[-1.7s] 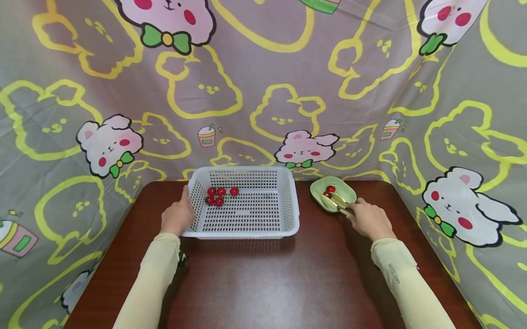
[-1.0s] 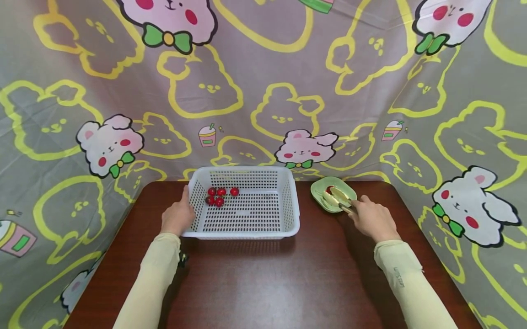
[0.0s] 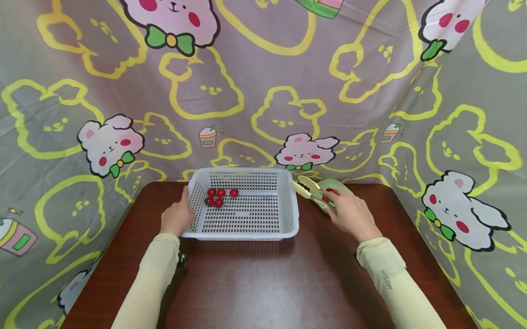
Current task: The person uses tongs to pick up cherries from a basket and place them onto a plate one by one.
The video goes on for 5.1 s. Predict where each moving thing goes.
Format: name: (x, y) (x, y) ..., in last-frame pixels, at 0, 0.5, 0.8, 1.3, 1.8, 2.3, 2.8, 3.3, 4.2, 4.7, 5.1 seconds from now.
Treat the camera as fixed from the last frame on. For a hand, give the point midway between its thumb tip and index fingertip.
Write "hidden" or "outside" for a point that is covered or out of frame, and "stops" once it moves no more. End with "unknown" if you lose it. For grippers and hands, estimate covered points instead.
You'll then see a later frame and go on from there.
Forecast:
metal tongs with yellow tips: (315, 194) (298, 194) (289, 192) (272, 193) (258, 194) (254, 193) (248, 196) (247, 196) (245, 195) (245, 195) (249, 193)
right hand: (323, 200) (305, 201) (296, 198) (278, 199) (263, 198) (260, 198) (255, 199) stops

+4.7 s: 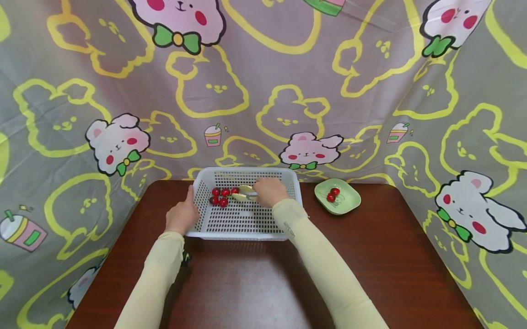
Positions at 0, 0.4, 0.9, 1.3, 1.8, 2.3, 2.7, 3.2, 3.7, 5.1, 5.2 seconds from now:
metal tongs with yellow tips: (249, 194) (254, 192) (258, 190) (259, 189) (260, 188) (264, 188) (267, 190) (275, 190) (291, 192) (338, 193) (340, 193)
red cherry: (235, 191) (238, 188) (239, 185) (239, 182) (239, 179) (242, 179) (244, 180) (252, 179) (269, 179) (316, 177) (319, 177)
right hand: (258, 197) (260, 195) (263, 193) (263, 191) (264, 191) (268, 192) (272, 195) (282, 198) (299, 200) (347, 203) (350, 203)

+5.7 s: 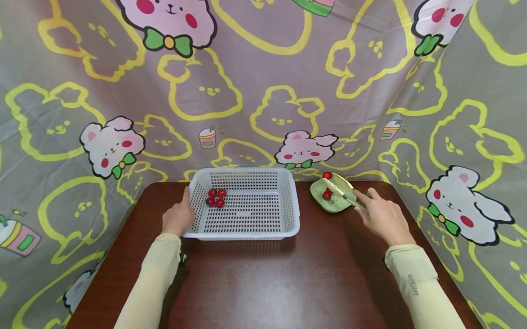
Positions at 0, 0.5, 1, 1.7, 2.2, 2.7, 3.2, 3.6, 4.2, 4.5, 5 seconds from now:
metal tongs with yellow tips: (347, 192) (353, 196) (357, 201) (357, 202) (355, 201) (352, 201) (351, 200) (353, 199) (354, 199) (356, 192) (342, 185)
red cherry: (327, 175) (336, 180) (341, 187) (340, 190) (340, 191) (337, 192) stops
right hand: (355, 201) (362, 205) (368, 212) (366, 213) (364, 211) (362, 209) (361, 208) (362, 208) (363, 207) (364, 201) (353, 194)

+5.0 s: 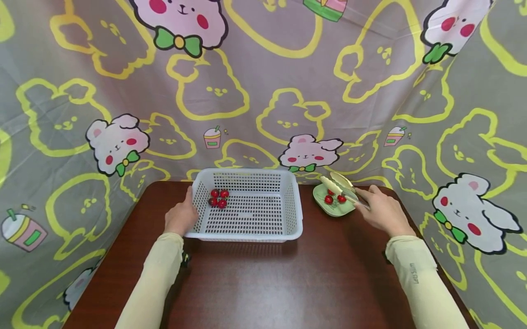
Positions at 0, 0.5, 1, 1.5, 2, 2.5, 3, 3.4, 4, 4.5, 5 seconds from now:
metal tongs with yellow tips: (345, 189) (323, 188) (301, 188) (279, 190) (263, 192) (248, 192) (239, 199) (238, 203) (238, 204) (238, 203) (239, 198)
right hand: (356, 198) (334, 196) (309, 196) (288, 198) (272, 196) (255, 195) (245, 202) (243, 207) (244, 209) (243, 207) (245, 201)

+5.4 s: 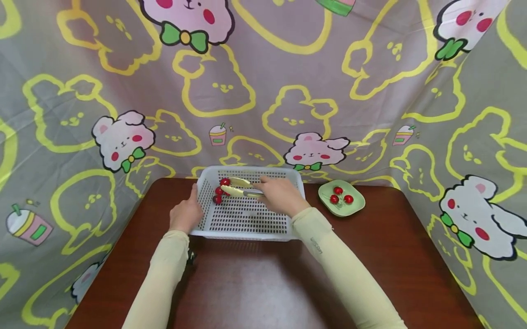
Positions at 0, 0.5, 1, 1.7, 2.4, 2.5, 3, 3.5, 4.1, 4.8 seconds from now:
metal tongs with yellow tips: (246, 189) (257, 186) (268, 190) (286, 193) (300, 199) (301, 198) (317, 200) (334, 198) (348, 202) (347, 203)
red cherry: (225, 183) (233, 176) (245, 178) (263, 181) (276, 186) (279, 185) (295, 185) (313, 182) (329, 185) (330, 189)
right hand: (254, 194) (265, 192) (277, 197) (295, 203) (309, 210) (311, 210) (327, 211) (345, 211) (359, 212) (358, 213)

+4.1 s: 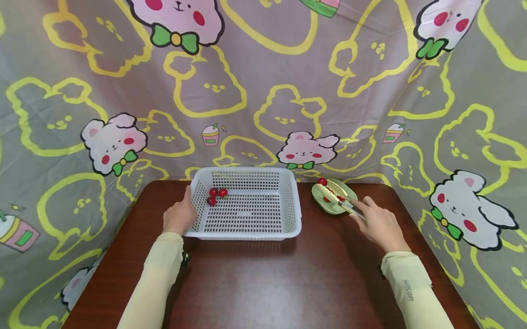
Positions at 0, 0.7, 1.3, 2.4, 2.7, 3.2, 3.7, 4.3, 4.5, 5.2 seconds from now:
metal tongs with yellow tips: (341, 198) (340, 200) (339, 200) (338, 201) (339, 197) (336, 189) (315, 187) (282, 194) (276, 192) (250, 189)
right hand: (351, 208) (351, 210) (348, 208) (346, 208) (347, 206) (345, 198) (326, 196) (292, 201) (284, 200) (257, 194)

